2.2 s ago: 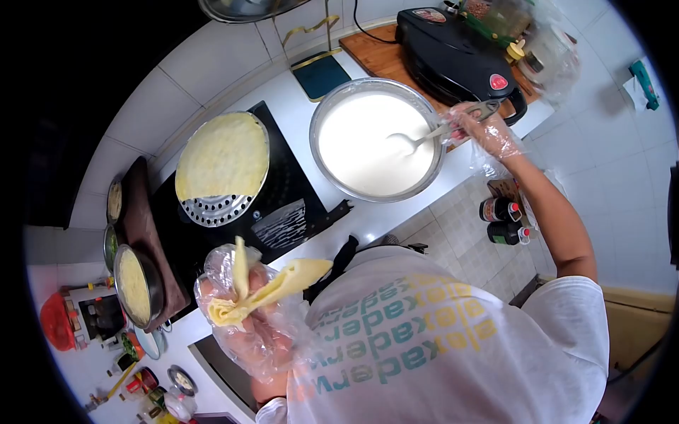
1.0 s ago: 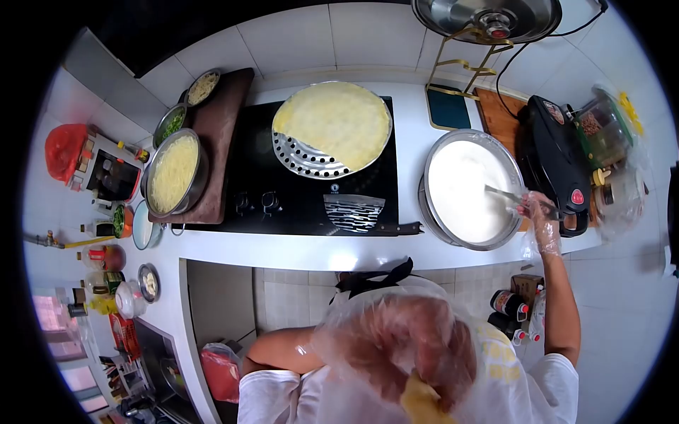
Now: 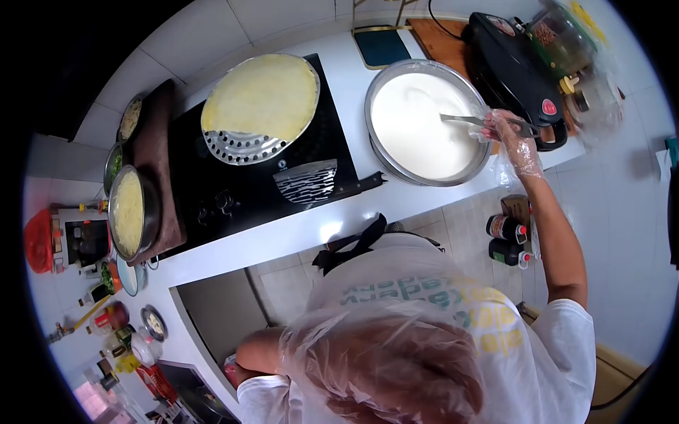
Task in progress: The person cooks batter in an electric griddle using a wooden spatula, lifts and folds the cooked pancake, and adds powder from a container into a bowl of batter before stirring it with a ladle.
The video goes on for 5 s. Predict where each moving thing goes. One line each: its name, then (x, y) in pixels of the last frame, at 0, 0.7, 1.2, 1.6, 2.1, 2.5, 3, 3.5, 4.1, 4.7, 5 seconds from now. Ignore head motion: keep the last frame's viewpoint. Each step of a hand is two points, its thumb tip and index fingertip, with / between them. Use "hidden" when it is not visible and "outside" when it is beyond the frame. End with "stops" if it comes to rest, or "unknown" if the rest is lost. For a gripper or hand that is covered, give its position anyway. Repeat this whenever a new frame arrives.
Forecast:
metal ladle: (475, 121) (496, 141) (500, 142) (492, 139) (489, 143) (486, 131) (484, 141) (479, 136) (491, 141) (501, 135) (499, 146)
left hand: outside outside/(456, 413) (464, 398)/(487, 361) (408, 144)/(394, 129) (397, 151)/(379, 133) (398, 156)/(381, 133) (404, 162)/(381, 135) (410, 168)/(389, 143) stops
right hand: (498, 118)/(492, 116) (520, 131)/(513, 130) (521, 135)/(514, 134) (512, 137)/(503, 137) (509, 138)/(500, 137) (501, 130)/(493, 129) (498, 139)/(491, 136) (493, 132)/(486, 131) (508, 135)/(501, 134) (516, 130)/(509, 129) (514, 141)/(507, 139)

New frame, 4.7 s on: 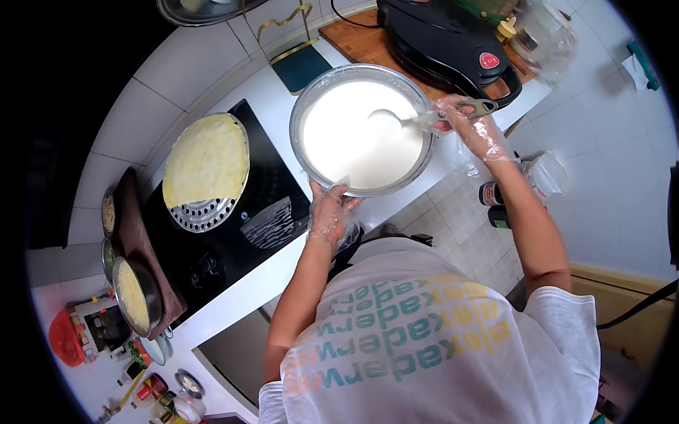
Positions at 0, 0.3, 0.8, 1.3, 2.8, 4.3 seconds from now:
metal ladle: (426, 118) (428, 131) (429, 134) (427, 136) (423, 129) (421, 119)
right hand: (441, 105)/(434, 107) (443, 118)/(436, 118) (441, 124)/(434, 124) (440, 123)/(434, 124) (438, 114)/(433, 115) (437, 105)/(432, 106)

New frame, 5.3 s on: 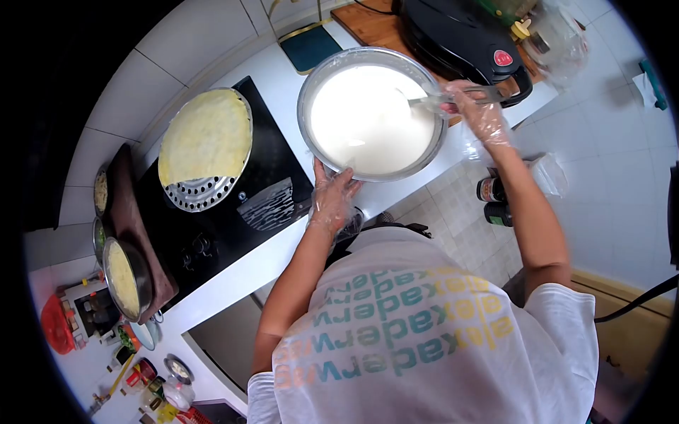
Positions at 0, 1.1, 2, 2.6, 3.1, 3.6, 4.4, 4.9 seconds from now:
metal ladle: (439, 100) (424, 107) (429, 98) (417, 110) (414, 109) (413, 112) (430, 98) (425, 100)
left hand: (352, 172)/(325, 152) (352, 172)/(325, 152) (351, 172)/(323, 152) (352, 172)/(323, 152) (351, 172)/(323, 152) (351, 172)/(322, 152) (351, 173)/(321, 155) (327, 163)/(314, 152)
right hand: (449, 90)/(444, 91) (435, 100)/(429, 100) (436, 93)/(431, 93) (428, 102)/(422, 102) (425, 102)/(420, 103) (427, 104)/(421, 103) (437, 95)/(430, 94) (432, 100)/(425, 99)

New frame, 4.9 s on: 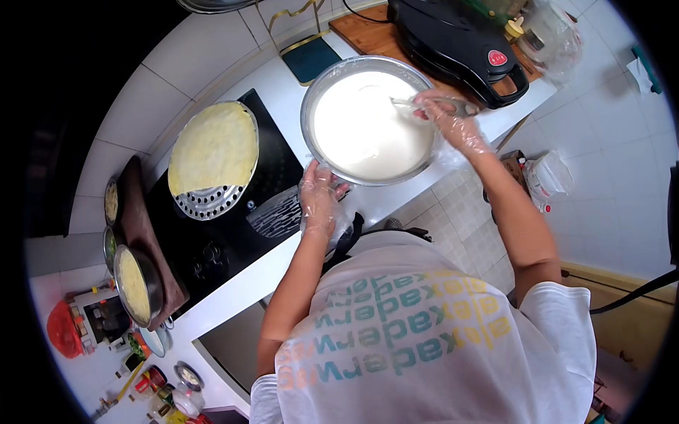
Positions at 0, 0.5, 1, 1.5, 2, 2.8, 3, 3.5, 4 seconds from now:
metal ladle: (420, 104) (415, 115) (395, 122) (392, 98) (365, 99) (398, 101) (402, 91) (363, 97) (362, 135)
left hand: (330, 169)/(318, 160) (327, 167)/(327, 163) (332, 171)/(331, 170) stops
right hand: (427, 103)/(421, 102) (423, 112)/(417, 112) (408, 124)/(400, 119) (403, 105)/(401, 96) (373, 105)/(370, 95) (412, 104)/(409, 96) (416, 93)/(413, 87) (373, 101)/(368, 92) (395, 154)/(381, 148)

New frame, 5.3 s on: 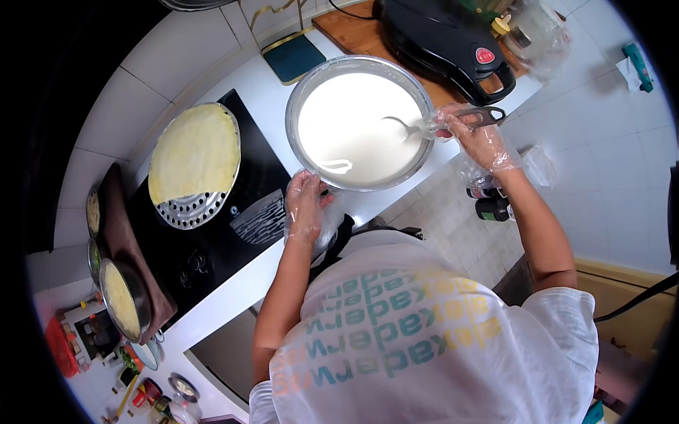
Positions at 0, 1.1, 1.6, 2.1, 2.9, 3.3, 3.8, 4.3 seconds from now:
metal ladle: (431, 126) (419, 145) (413, 104) (388, 94) (392, 103) (394, 82) (340, 87) (368, 116)
right hand: (446, 117)/(441, 119) (439, 150)/(430, 147) (428, 113)/(423, 106) (396, 100)/(392, 92) (400, 108)/(398, 98) (404, 79)/(404, 76) (358, 96)/(350, 87) (390, 125)/(382, 114)

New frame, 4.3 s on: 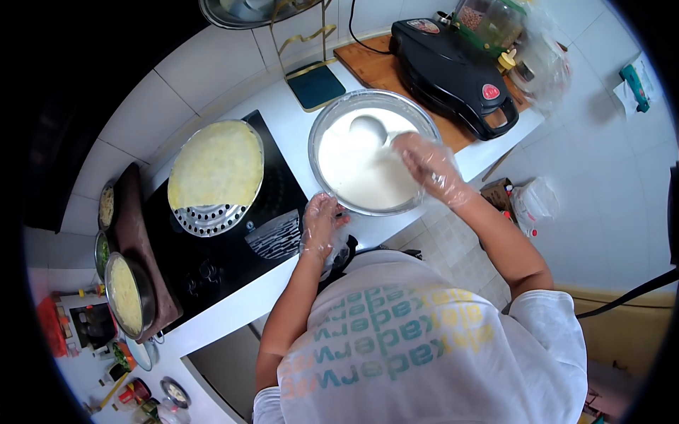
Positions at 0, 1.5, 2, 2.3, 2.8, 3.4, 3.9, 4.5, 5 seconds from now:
metal ladle: (386, 146) (436, 161) (396, 138) (403, 161) (407, 148) (414, 179) (420, 149) (411, 189) (413, 158)
large thin yellow pancake: (216, 166) (216, 166) (216, 166) (216, 166) (216, 166) (221, 166) (220, 166) (217, 163) (195, 162)
left hand: (335, 198)/(334, 198) (335, 198)/(334, 197) (287, 217)/(289, 213) (231, 236)/(234, 231) (174, 218)/(164, 217) (181, 203)/(171, 202) (181, 202)/(174, 205) (164, 170)/(165, 168) (142, 159)/(146, 153)
right hand: (405, 156)/(399, 146) (450, 170)/(445, 165) (414, 133)/(408, 134) (428, 146)/(423, 151) (424, 152)/(419, 145) (435, 184)/(431, 179) (434, 164)/(429, 156) (436, 208)/(425, 201) (439, 198)/(426, 185)

